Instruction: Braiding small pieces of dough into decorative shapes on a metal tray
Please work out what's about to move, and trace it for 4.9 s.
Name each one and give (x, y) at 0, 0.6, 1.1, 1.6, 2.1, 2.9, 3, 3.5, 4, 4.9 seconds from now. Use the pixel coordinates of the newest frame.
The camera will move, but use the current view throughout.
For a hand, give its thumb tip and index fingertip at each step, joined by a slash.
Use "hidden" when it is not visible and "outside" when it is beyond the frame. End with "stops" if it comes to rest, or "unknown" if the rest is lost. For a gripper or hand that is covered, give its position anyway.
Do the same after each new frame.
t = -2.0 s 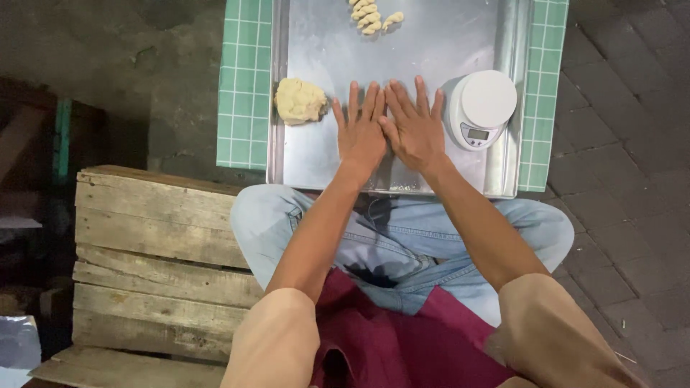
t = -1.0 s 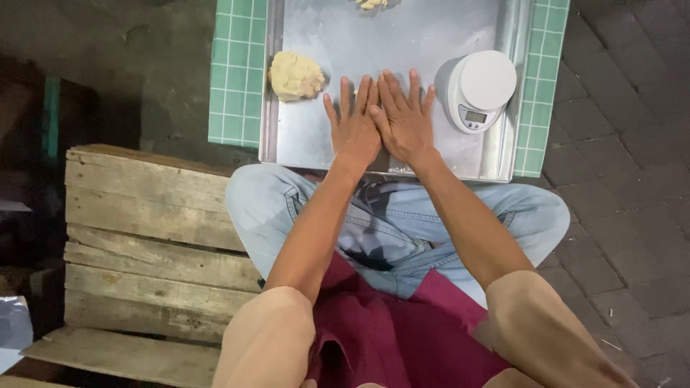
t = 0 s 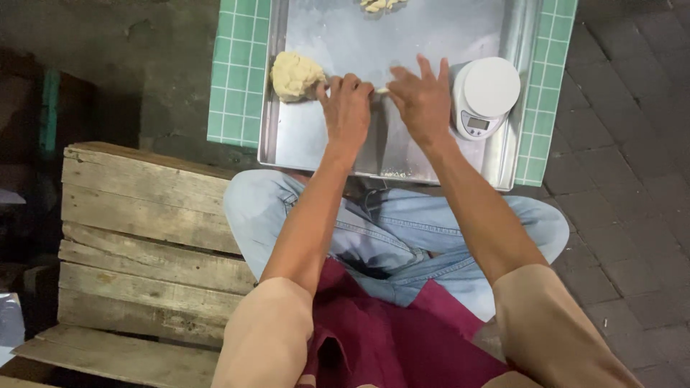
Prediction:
thin dough strand: (381, 91) (382, 100) (383, 108) (384, 80) (382, 90) (386, 90) (385, 95) (380, 116) (378, 119) (382, 71)
left hand: (366, 95)/(370, 91) (377, 120)/(373, 84) (373, 136)/(367, 104) (366, 87)/(369, 76) (384, 110)/(377, 77) (383, 121)/(373, 77) (383, 114)/(375, 76) (379, 148)/(364, 112) (356, 140)/(354, 109) (379, 90)/(370, 57)
right hand: (392, 95)/(389, 86) (378, 113)/(386, 79) (394, 133)/(396, 104) (395, 80)/(393, 71) (382, 101)/(388, 68) (388, 104)/(392, 70) (383, 98)/(387, 66) (386, 141)/(394, 107) (392, 140)/(396, 107) (385, 77)/(388, 45)

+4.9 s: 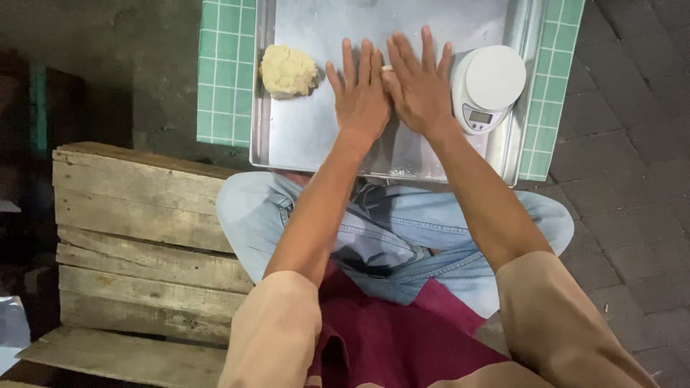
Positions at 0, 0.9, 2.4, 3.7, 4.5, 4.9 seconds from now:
thin dough strand: (386, 68) (393, 108) (432, 49) (418, 36) stops
left hand: (383, 87)/(373, 52) (367, 139)/(363, 97) (430, 65)/(433, 53) (424, 40)/(418, 33) (430, 42)/(422, 29) (422, 38)/(417, 32)
right hand: (389, 76)/(393, 40) (411, 141)/(418, 105) (440, 53)/(438, 56) (432, 48)/(427, 49) (433, 47)/(433, 50) (425, 48)/(429, 46)

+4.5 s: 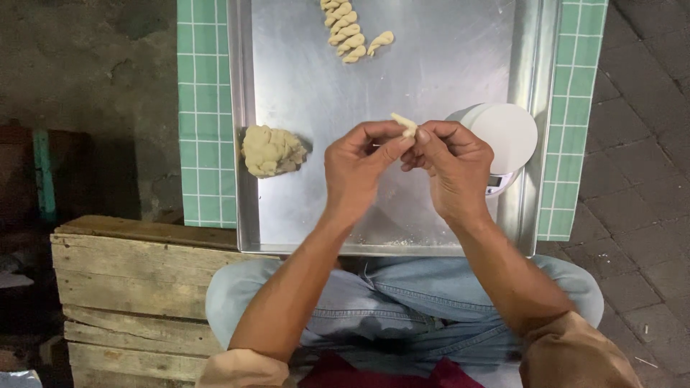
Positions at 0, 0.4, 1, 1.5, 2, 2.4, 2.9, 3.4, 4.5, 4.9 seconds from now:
left hand: (413, 142)/(403, 122) (403, 140)/(398, 125) (401, 139)/(403, 126) (404, 137)/(400, 119) (406, 138)/(402, 130) (401, 136)/(400, 116) (394, 132)/(390, 131) (397, 134)/(395, 112) (388, 131)/(392, 116) (386, 131)/(386, 120)
right hand: (420, 133)/(421, 133) (408, 143)/(414, 138) (413, 135)/(413, 121) (410, 141)/(413, 130) (413, 140)/(413, 127) (411, 145)/(409, 132) (400, 145)/(407, 129) (402, 146)/(405, 126) (407, 141)/(413, 122) (407, 146)/(412, 127)

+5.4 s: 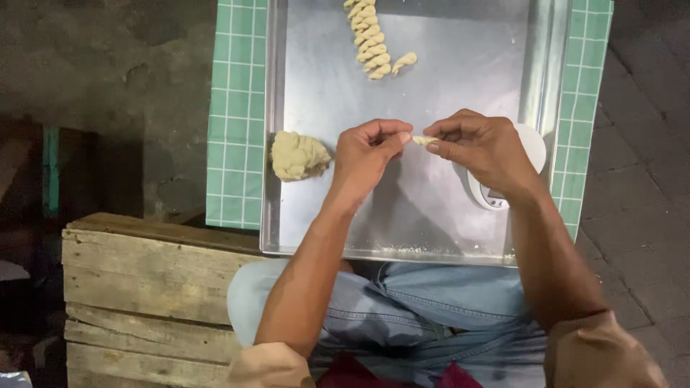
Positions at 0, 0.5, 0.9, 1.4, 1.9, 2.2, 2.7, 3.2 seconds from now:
thin dough strand: (424, 140) (402, 53) (395, 49) (398, 46) (403, 55) (408, 62) stops
left hand: (406, 139)/(406, 127) (369, 109)/(368, 92) (365, 102)/(367, 87) (367, 101)/(369, 87) (360, 101)/(360, 82) (256, 159)/(240, 144) (279, 348)/(247, 336) (302, 354)/(276, 343)
right hand: (432, 148)/(432, 132) (420, 55)/(416, 49) (409, 47)/(405, 36) (411, 43)/(403, 34) (401, 68)/(392, 31) (463, 102)/(473, 48) (547, 230)/(556, 211) (544, 231)/(543, 214)

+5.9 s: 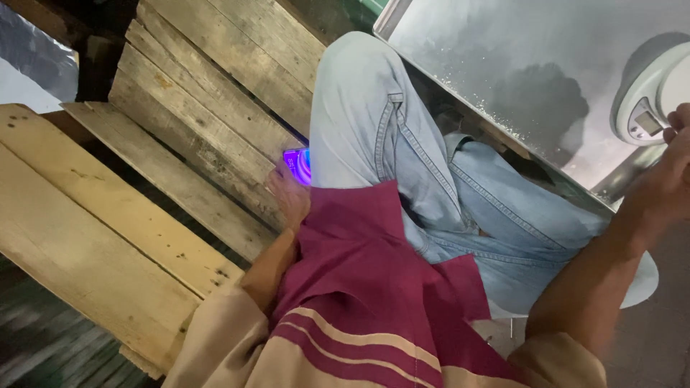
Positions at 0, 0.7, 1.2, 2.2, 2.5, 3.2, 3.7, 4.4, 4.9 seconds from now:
small dough piece: hidden hidden hidden (536, 1) outside outside outside outside (664, 1)
left hand: (317, 172)/(282, 158) (309, 173)/(289, 161) outside outside outside outside (675, 11)/outside outside outside
right hand: outside/(682, 109) outside/(676, 114) (577, 52)/(602, 19) (538, 3)/outside outside outside outside outside (671, 2)/outside

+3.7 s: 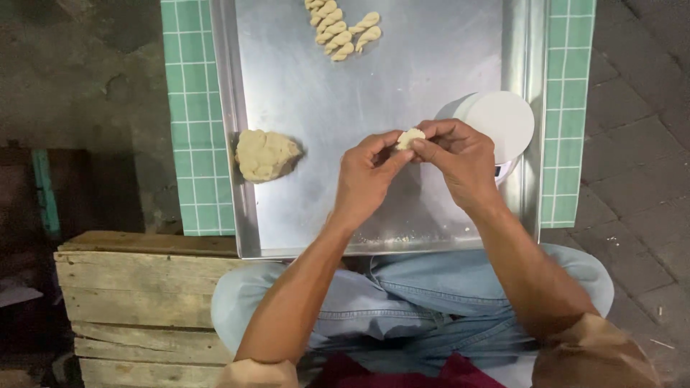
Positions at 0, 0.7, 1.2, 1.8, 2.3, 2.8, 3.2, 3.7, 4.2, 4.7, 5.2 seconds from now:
small dough piece: (410, 139) (432, 170) (401, 149) (404, 160) (409, 151) (399, 160) (406, 159) (408, 157) (405, 167) (398, 161) (402, 158)
left hand: (412, 155)/(404, 136) (370, 139)/(374, 129) (263, 144)/(253, 141) (404, 167)/(403, 153) (406, 158)/(404, 153) (388, 154)/(390, 152) (394, 157)/(398, 159) (396, 158)/(401, 152) (391, 164)/(397, 162) (400, 158)/(400, 144) (391, 155)/(397, 152)
right hand: (410, 142)/(423, 134) (436, 170)/(433, 162) (404, 151)/(412, 139) (412, 159)/(411, 150) (407, 161)/(409, 144) (402, 170)/(402, 149) (412, 161)/(411, 154) (408, 165)/(412, 149) (408, 175)/(406, 152) (393, 171)/(399, 154) (401, 164)/(403, 147)

